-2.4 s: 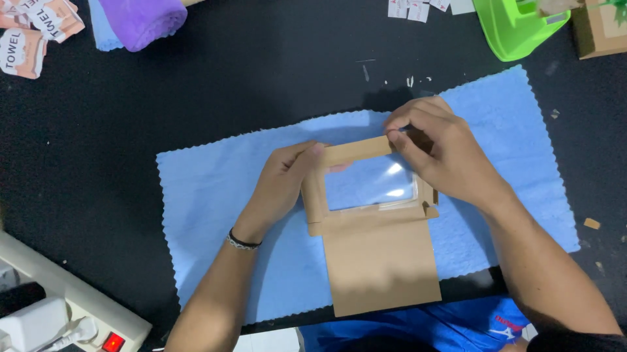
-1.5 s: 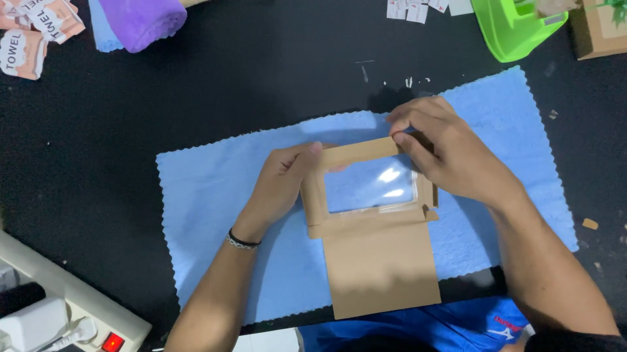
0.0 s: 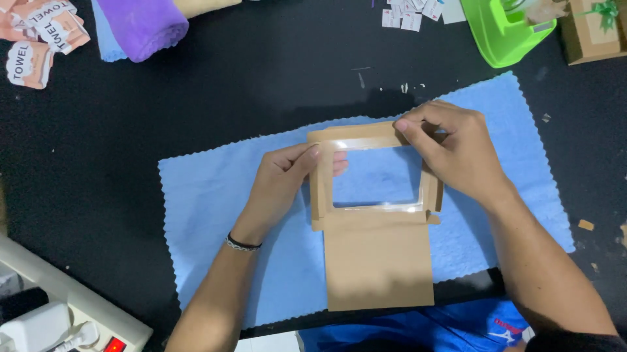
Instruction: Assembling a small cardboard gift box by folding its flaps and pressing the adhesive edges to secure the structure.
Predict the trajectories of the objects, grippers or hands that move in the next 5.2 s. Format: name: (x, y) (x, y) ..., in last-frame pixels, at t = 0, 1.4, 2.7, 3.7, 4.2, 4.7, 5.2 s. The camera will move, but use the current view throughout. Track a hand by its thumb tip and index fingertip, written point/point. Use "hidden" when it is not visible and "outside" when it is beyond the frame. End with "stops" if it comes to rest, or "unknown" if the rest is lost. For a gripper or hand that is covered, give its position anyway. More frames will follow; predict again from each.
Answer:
brown cardboard gift box with clear window: (376, 210) (368, 186) (369, 136) (357, 120) (354, 120) (354, 121) (355, 129)
left hand: (324, 148)/(345, 146) (291, 130)/(311, 124) (314, 137)/(321, 176) (302, 133)/(308, 176) (297, 130)/(309, 171) (293, 133)/(317, 138) (288, 127)/(319, 145)
right hand: (399, 121)/(396, 128) (426, 95)/(421, 134) (437, 85)/(409, 101) (423, 95)/(393, 115) (423, 97)/(389, 114) (423, 98)/(390, 113) (431, 96)/(397, 116)

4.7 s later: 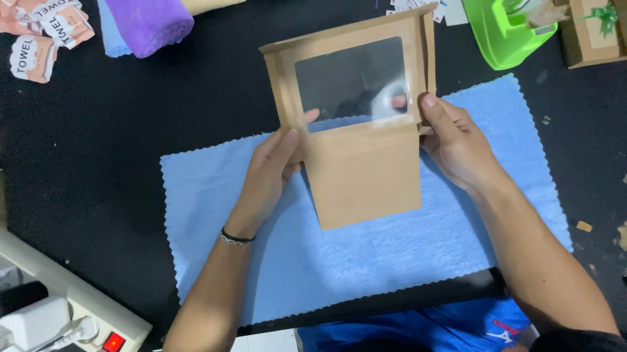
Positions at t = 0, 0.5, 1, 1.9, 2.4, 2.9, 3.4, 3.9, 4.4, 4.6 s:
brown cardboard gift box with clear window: (357, 119) (358, 127) (362, 134) (370, 149) (361, 161) (361, 173) (359, 183) (355, 192) (358, 181) (356, 177)
left hand: (296, 130)/(320, 136) (292, 124)/(322, 142) (294, 137)/(313, 124) (298, 139)/(316, 134) (294, 130)/(326, 127) (293, 130)/(330, 129) (292, 130)/(327, 125) (285, 126)/(317, 120) (293, 128)/(327, 123) (289, 126)/(327, 124)
right hand: (426, 97)/(393, 112) (433, 95)/(400, 116) (440, 96)/(406, 111) (447, 84)/(408, 121) (415, 100)/(387, 128) (417, 96)/(395, 135) (415, 100)/(386, 127) (406, 109)/(381, 128) (408, 109)/(380, 117) (405, 112)/(379, 119)

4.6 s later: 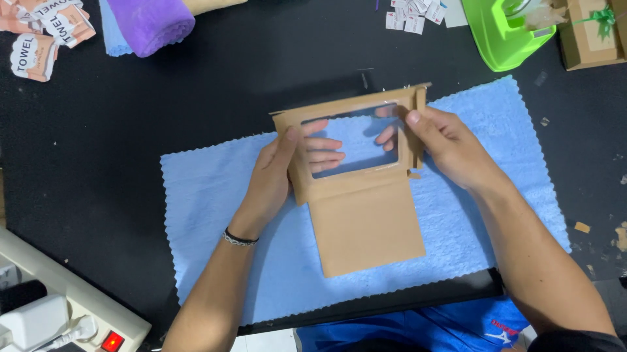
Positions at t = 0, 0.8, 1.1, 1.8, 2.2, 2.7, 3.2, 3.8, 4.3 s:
brown cardboard gift box with clear window: (358, 177) (358, 152) (352, 140) (359, 152) (361, 123) (356, 117) (356, 115) stops
left hand: (291, 126)/(328, 124) (304, 137)/(328, 130) (299, 133)/(323, 125) (307, 144)/(317, 128) (294, 137)/(307, 120) (293, 138)/(306, 126) (295, 133)/(308, 127) (295, 134)/(306, 134) (292, 133)/(303, 131)
right hand: (407, 113)/(380, 119) (412, 109)/(381, 120) (402, 113)/(383, 136) (395, 134)/(387, 123) (402, 126)/(395, 115) (404, 125)/(396, 112) (425, 116)/(404, 112) (407, 132)/(394, 130) (406, 137)/(393, 128)

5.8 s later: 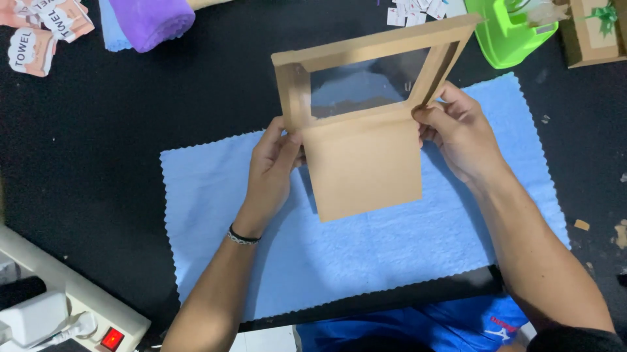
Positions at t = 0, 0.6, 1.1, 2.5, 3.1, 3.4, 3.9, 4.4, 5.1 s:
brown cardboard gift box with clear window: (363, 115) (353, 111) (360, 113) (355, 106) (354, 123) (356, 119) (351, 106) (353, 116) (354, 109)
left hand: (295, 134)/(309, 123) (314, 138)/(315, 124) (325, 145)/(322, 116) (307, 138)/(312, 115) (305, 132)/(320, 131) (313, 136)/(319, 139) (310, 134)/(312, 138) (310, 135)/(311, 138) (310, 137)/(313, 143)
right hand: (416, 112)/(414, 108) (414, 109)/(418, 106) (426, 106)/(429, 107) (410, 106)/(408, 108) (412, 105)/(412, 107) (411, 104)/(410, 111) (415, 110)/(416, 114) (410, 113)/(414, 118) (407, 111)/(394, 121)

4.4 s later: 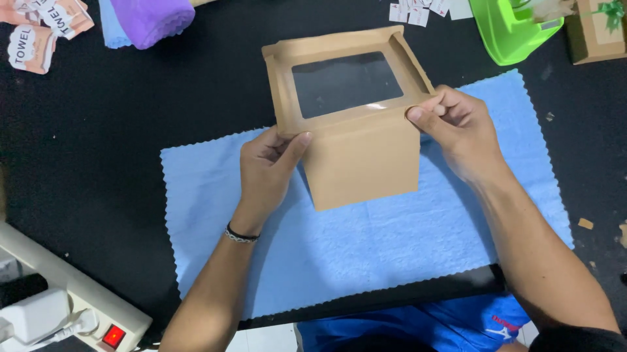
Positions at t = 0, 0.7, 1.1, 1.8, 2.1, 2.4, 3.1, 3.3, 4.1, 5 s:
brown cardboard gift box with clear window: (354, 114) (354, 108) (356, 108) (364, 123) (354, 116) (352, 112) (359, 105) (357, 106) (373, 169) (361, 170)
left hand: (311, 133)/(311, 137) (311, 136)/(314, 142) (309, 134)/(312, 133) (309, 130)/(316, 130) (316, 141)/(311, 124) (303, 137)/(311, 121) (304, 137)/(311, 108) (303, 137)/(306, 108) (283, 144)/(317, 129) (310, 137)/(318, 132)
right hand: (412, 112)/(415, 116) (409, 109)/(395, 119) (405, 113)/(397, 107) (403, 109)/(402, 108) (393, 115)/(391, 111) (394, 117)/(390, 114) (402, 115)/(395, 109) (415, 119)/(395, 105) (440, 120)/(404, 116) (399, 125)/(396, 130)

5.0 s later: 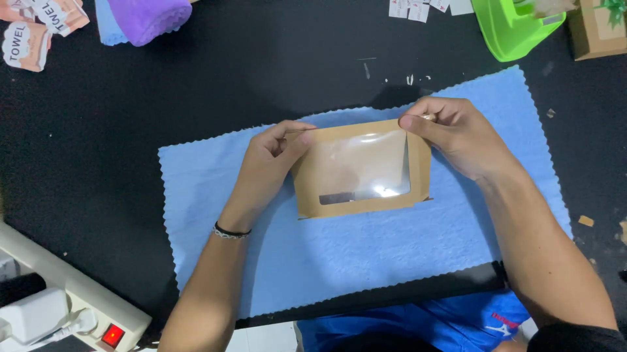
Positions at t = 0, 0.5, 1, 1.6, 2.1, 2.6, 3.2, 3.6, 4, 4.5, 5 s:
brown cardboard gift box with clear window: (362, 167) (361, 168) (362, 174) (358, 183) (359, 184) (361, 188) stops
left hand: (310, 134)/(318, 129) (309, 134)/(317, 133) (306, 131)/(318, 133) (308, 149)/(312, 131) (318, 142)/(328, 136) (324, 149)/(332, 141) (327, 151)/(335, 146) (327, 152)/(334, 150) (325, 150)/(333, 150) (324, 150)/(332, 152) (329, 154)/(334, 153)
right hand: (400, 122)/(396, 127) (397, 125)/(393, 133) (402, 118)/(404, 147) (392, 137)/(388, 143) (390, 140)/(387, 141) (385, 143)/(377, 143) (387, 145)/(377, 143) (386, 145)/(375, 143) stops

